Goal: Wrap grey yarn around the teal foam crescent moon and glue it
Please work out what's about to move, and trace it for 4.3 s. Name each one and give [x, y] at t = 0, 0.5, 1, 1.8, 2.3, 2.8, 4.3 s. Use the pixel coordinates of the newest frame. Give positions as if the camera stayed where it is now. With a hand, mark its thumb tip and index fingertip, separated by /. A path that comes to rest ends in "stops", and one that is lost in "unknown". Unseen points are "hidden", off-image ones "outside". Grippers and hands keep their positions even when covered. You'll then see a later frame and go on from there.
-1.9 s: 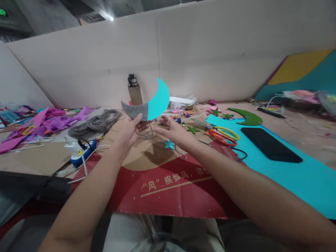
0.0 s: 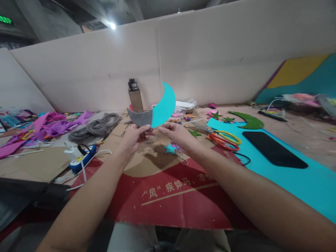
teal foam crescent moon partly wrapped in grey yarn: [156, 116] [158, 119] [162, 122] [164, 125] [155, 118] [151, 115] [146, 112]
loose grey yarn strand: [153, 138] [153, 140] [160, 140] [160, 141] [153, 139] [152, 137] [149, 141]
left hand: [152, 126]/[150, 127] [153, 128]/[151, 127] [157, 132]/[156, 131] [160, 136]/[159, 135] [152, 128]/[149, 127] [148, 126]/[144, 125] [142, 121]/[140, 121]
right hand: [159, 127]/[163, 132] [160, 132]/[159, 133] [164, 128]/[164, 129] [165, 128]/[166, 128] [162, 131]/[163, 133] [161, 134]/[162, 137] [181, 125]/[181, 123]

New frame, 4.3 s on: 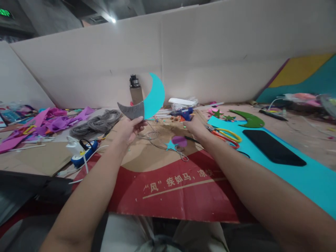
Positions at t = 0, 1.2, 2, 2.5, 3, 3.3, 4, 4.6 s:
blue hot glue gun: [184, 113] [165, 112] stops
right hand: [182, 122]/[182, 121] [165, 123]/[162, 111] [165, 124]/[163, 111] [165, 125]/[164, 113] stops

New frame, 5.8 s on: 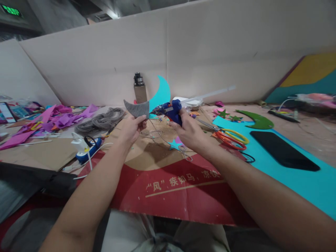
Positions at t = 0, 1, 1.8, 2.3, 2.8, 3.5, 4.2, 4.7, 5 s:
teal foam crescent moon partly wrapped in grey yarn: [152, 106] [152, 108] [154, 111] [155, 112] [154, 111] [154, 111] [157, 112] [158, 112] [148, 105]
blue hot glue gun: [171, 110] [173, 107] [175, 106] [177, 104] [177, 103] [176, 105] [179, 103] [181, 100] [195, 102]
right hand: [172, 122]/[170, 113] [172, 120]/[172, 112] [175, 118]/[175, 107] [177, 117]/[175, 106] [177, 117]/[175, 106] [176, 118]/[175, 105] [179, 115]/[178, 108] [180, 113]/[181, 106] [188, 111]/[190, 108]

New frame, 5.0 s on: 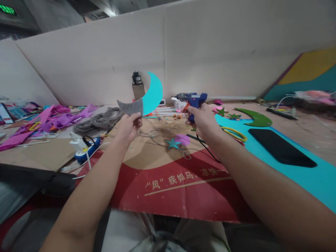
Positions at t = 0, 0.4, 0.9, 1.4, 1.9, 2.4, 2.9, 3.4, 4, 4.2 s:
teal foam crescent moon partly wrapped in grey yarn: [146, 104] [153, 106] [161, 113] [166, 121] [167, 122] stops
blue hot glue gun: [193, 101] [174, 125] hidden hidden hidden hidden hidden hidden hidden hidden
loose grey yarn strand: [154, 134] [154, 134] [158, 132] [171, 116] [173, 116] [175, 119] stops
left hand: [142, 114]/[138, 116] [148, 115]/[144, 117] [153, 119]/[150, 119] [157, 126]/[156, 125] [159, 121]/[156, 123] [155, 117]/[156, 120] [154, 117]/[156, 119] [154, 118]/[155, 120] [156, 121]/[153, 123] [155, 119]/[152, 122]
right hand: [186, 109]/[188, 107] [176, 120]/[177, 118] [165, 124]/[163, 129] [175, 115]/[170, 115] [176, 116]/[174, 116] [174, 119]/[177, 120] stops

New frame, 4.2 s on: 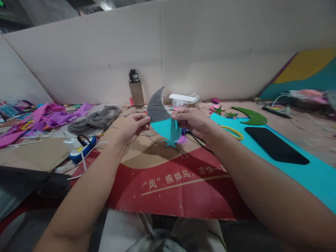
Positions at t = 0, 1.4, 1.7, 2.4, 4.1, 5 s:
teal foam crescent moon partly wrapped in grey yarn: [163, 123] [161, 123] [162, 123] [160, 127] [160, 130] [159, 126]
green yarn-wrapped crescent moon: [254, 116] [254, 116] [254, 116] [254, 116] [254, 116] [255, 97]
loose grey yarn strand: [172, 118] [171, 121] [172, 122] [167, 124] [165, 127] [180, 150]
left hand: [151, 118]/[149, 121] [150, 121]/[148, 120] [152, 123]/[151, 122] [156, 128]/[157, 117] [152, 125]/[152, 123] [149, 122]/[147, 120]
right hand: [171, 117]/[175, 119] [170, 117]/[173, 118] [171, 117]/[173, 118] [166, 121]/[168, 121] [164, 124]/[164, 124] unknown

